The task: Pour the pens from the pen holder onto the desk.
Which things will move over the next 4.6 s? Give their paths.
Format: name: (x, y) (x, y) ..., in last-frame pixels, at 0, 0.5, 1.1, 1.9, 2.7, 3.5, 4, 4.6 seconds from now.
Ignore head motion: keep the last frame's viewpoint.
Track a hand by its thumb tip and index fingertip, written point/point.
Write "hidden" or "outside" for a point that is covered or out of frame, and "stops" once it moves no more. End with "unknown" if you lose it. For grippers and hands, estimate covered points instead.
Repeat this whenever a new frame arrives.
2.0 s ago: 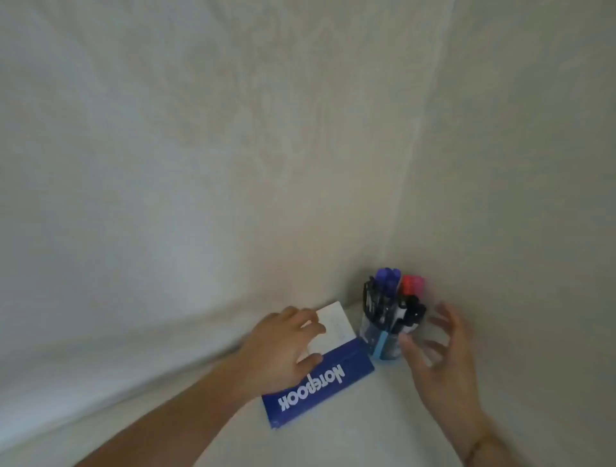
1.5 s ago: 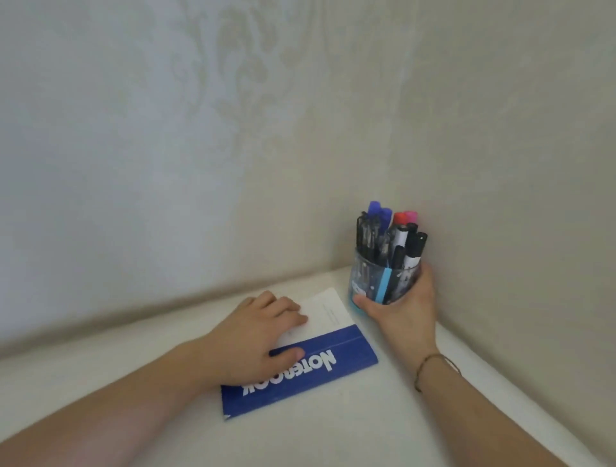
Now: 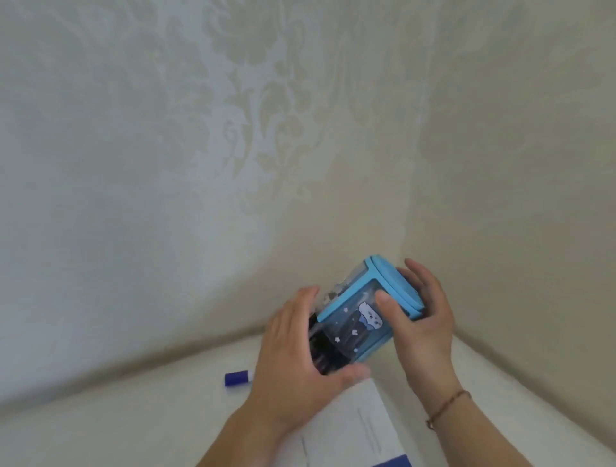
blue pen holder: (368, 310) (378, 303) (381, 299) (381, 291) (372, 298) (381, 284) (362, 290) (349, 296)
bunch of pens and markers: (325, 342) (310, 348) (319, 351) (294, 357) (297, 358) (312, 360) (287, 361) (287, 361)
left hand: (364, 360)/(316, 286) (354, 367)/(318, 296) (362, 374)/(321, 299) (342, 325)/(340, 307) (316, 310)/(321, 315) (338, 340)/(317, 304) (350, 347)/(349, 329) (352, 349)/(331, 333)
right hand: (374, 297)/(401, 260) (386, 281)/(406, 260) (384, 274)/(407, 254) (409, 259)/(416, 254) (408, 275)/(418, 269) (386, 267)/(406, 254) (373, 261)/(394, 254) (360, 267)/(377, 260)

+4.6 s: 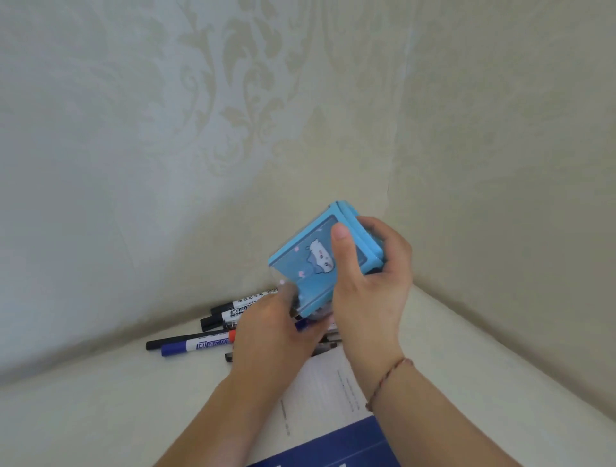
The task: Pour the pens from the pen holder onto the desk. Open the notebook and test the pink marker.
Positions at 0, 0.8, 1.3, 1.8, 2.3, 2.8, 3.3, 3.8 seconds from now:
blue pen holder: (325, 258) (371, 234) (402, 218) (289, 260) (363, 238) (384, 256) stops
blue and white notebook: (322, 419) (322, 419) (322, 419) (322, 419) (322, 419) (322, 419) (322, 419) outside
bunch of pens and markers: (245, 323) (296, 326) (269, 331) stops
blue-capped white marker with red label: hidden hidden hidden (333, 327) (333, 327) (333, 327) (333, 327) (326, 350)
left hand: (331, 314)/(311, 298) (290, 321)/(295, 285) (287, 318)/(288, 276) (322, 301)/(241, 229) (339, 318)/(301, 244) (338, 334)/(339, 306) (319, 317)/(328, 306) (297, 365)/(295, 337)
right hand: (337, 227)/(356, 219) (394, 201)/(405, 198) (443, 191)/(445, 195) (313, 243)/(334, 207) (337, 254)/(396, 190) (360, 246)/(422, 229) (368, 261)/(414, 229) outside

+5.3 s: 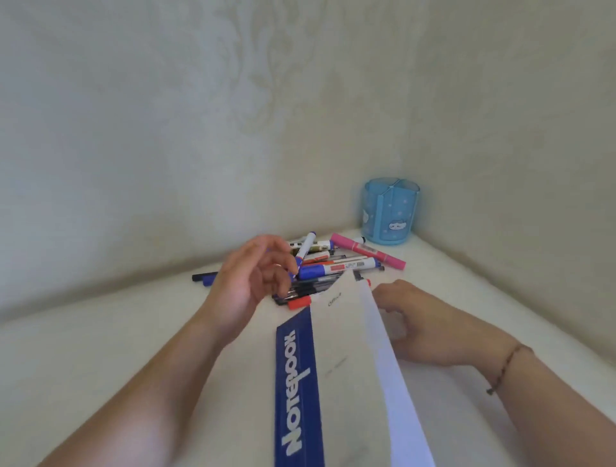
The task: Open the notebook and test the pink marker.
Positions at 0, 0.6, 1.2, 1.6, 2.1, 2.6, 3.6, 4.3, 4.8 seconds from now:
blue and white notebook: (342, 380) (281, 427) (280, 420) (279, 409) (322, 374) stops
pink marker: (368, 251) (368, 251) (368, 251) (368, 251) (368, 251) (373, 265) (401, 306) (407, 308) (400, 316)
left hand: (272, 233)/(288, 252) (282, 340)/(281, 347) (268, 299)/(279, 307) (294, 320)/(267, 336) (340, 323)/(315, 330) (384, 276)/(365, 259) (398, 318)/(384, 320) (397, 320)/(390, 327) (404, 337)/(393, 345)
right hand: (366, 342)/(354, 317) (329, 385)/(308, 345) (272, 363)/(291, 371) (302, 435)/(320, 444) (388, 260)/(396, 250) (404, 249)/(389, 265) (373, 296)/(400, 305) (376, 300)/(404, 311) (372, 307)/(401, 320)

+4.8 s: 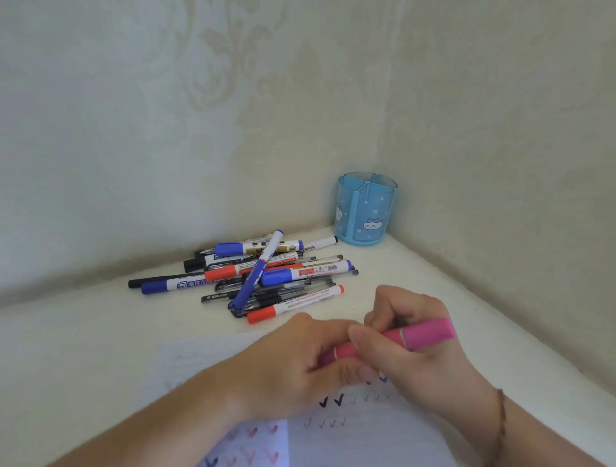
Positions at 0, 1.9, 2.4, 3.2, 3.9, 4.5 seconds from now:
pink marker: (385, 342) (409, 336) (399, 305) (376, 310) (345, 311) (361, 337)
left hand: (389, 367)/(374, 376) (327, 317)/(337, 290) (340, 320)/(340, 298) (354, 319)/(344, 298) (306, 269)/(278, 316) (311, 273)/(289, 331)
right hand: (350, 329)/(384, 345) (357, 361)/(374, 358) (369, 325)/(367, 302) (375, 318)/(357, 301) (387, 318)/(349, 301) (349, 350)/(363, 363)

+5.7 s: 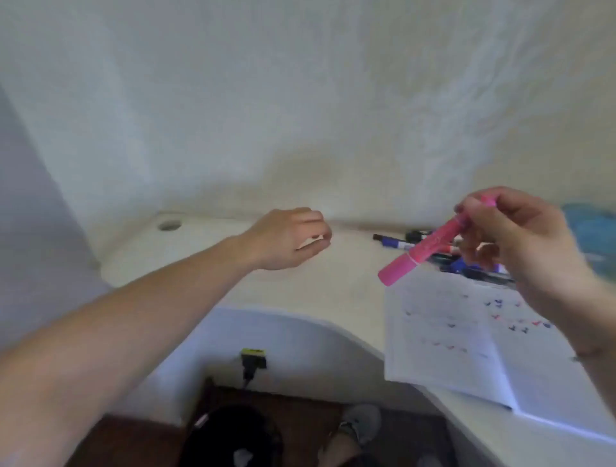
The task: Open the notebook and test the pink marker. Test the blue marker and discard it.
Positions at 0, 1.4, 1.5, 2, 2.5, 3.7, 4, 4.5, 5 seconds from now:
blue marker with blue and white barrel: (480, 252) (480, 252) (479, 245) (538, 248) (578, 281) (601, 308) (588, 313) outside (590, 289)
left hand: (326, 239)/(324, 241) (478, 229)/(463, 229) (484, 255)/(460, 250) (510, 246)/(512, 243) (535, 287)/(529, 282) (514, 286)/(533, 285) (520, 301)/(539, 284) (519, 302)/(521, 289) (541, 281)/(531, 287)
right hand: (462, 204)/(459, 221) (536, 284)/(536, 282) (537, 285)/(537, 281) (549, 268)/(539, 274) (566, 273)/(567, 283) (531, 307)/(575, 322) (526, 318)/(563, 327) (559, 288)/(578, 299) (579, 280)/(570, 290)

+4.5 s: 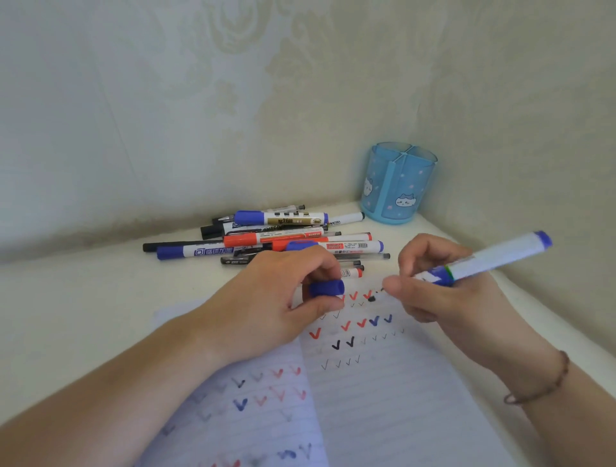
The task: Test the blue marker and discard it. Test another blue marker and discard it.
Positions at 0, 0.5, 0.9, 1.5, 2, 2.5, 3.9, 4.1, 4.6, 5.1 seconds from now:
blue marker with blue and white barrel: (460, 268) (416, 279) (428, 292) (400, 246) hidden hidden hidden hidden hidden hidden
blue-capped white marker with red label: (336, 247) (336, 247) (336, 247) (336, 247) hidden hidden (338, 248) (352, 222) (425, 293) (452, 307)
left hand: (345, 301)/(344, 283) (357, 278)/(352, 281) (362, 288)/(346, 304) (309, 272)/(302, 248) outside unknown
right hand: (380, 285)/(406, 285) (399, 277)/(394, 281) (388, 274)/(417, 293) (450, 216)/(457, 229) unknown

